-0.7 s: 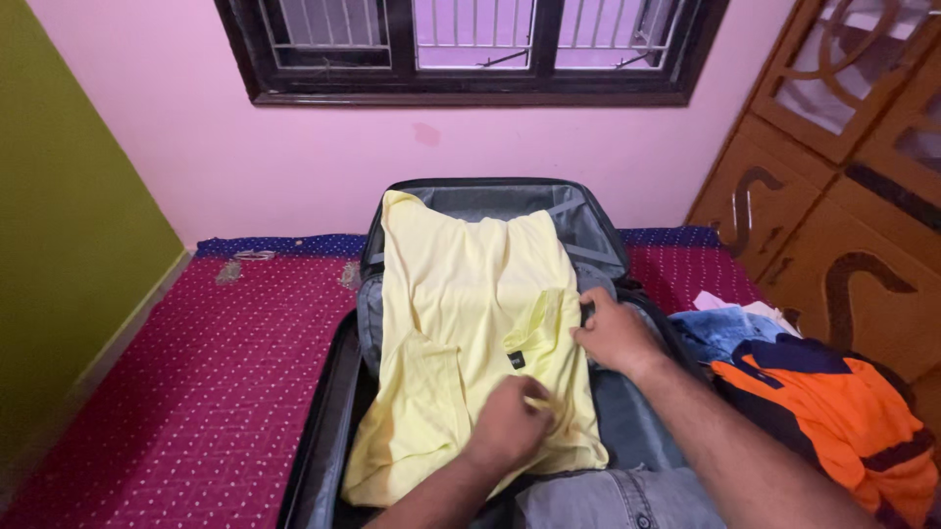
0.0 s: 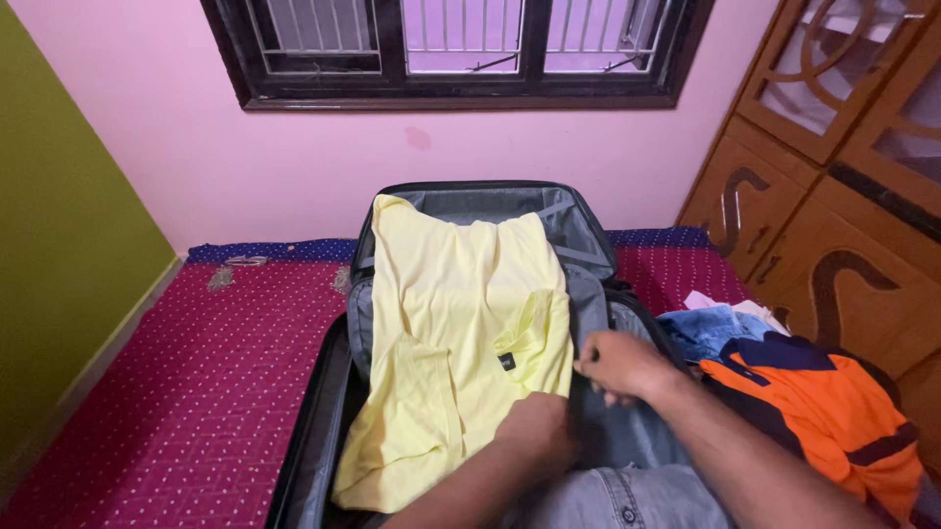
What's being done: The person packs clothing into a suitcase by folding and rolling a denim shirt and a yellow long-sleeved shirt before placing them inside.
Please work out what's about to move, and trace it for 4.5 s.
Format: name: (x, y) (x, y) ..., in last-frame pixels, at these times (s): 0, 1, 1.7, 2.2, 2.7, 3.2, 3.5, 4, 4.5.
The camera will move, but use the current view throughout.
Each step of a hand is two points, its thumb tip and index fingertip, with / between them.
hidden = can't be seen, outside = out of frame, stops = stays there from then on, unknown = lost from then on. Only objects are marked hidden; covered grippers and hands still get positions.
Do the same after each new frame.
yellow long-sleeved shirt: (459, 353) (470, 352) (478, 352) (481, 353) (489, 353) (492, 353) (493, 357) (484, 354) (490, 324)
left hand: (571, 445)/(558, 431) (427, 484)/(429, 466) (412, 504)/(411, 488) (442, 484)/(445, 459) (464, 487)/(497, 449) (465, 507)/(434, 504) (454, 521)/(455, 483) (436, 487)/(455, 455) (443, 438)/(436, 387)
right hand: (577, 368)/(588, 367) (571, 439)/(551, 414) (654, 357)/(636, 340) (646, 340)/(628, 344) (619, 315)/(633, 302) (651, 345)/(642, 354) (655, 350)/(644, 362) (630, 375)/(628, 389) (704, 312)/(681, 289)

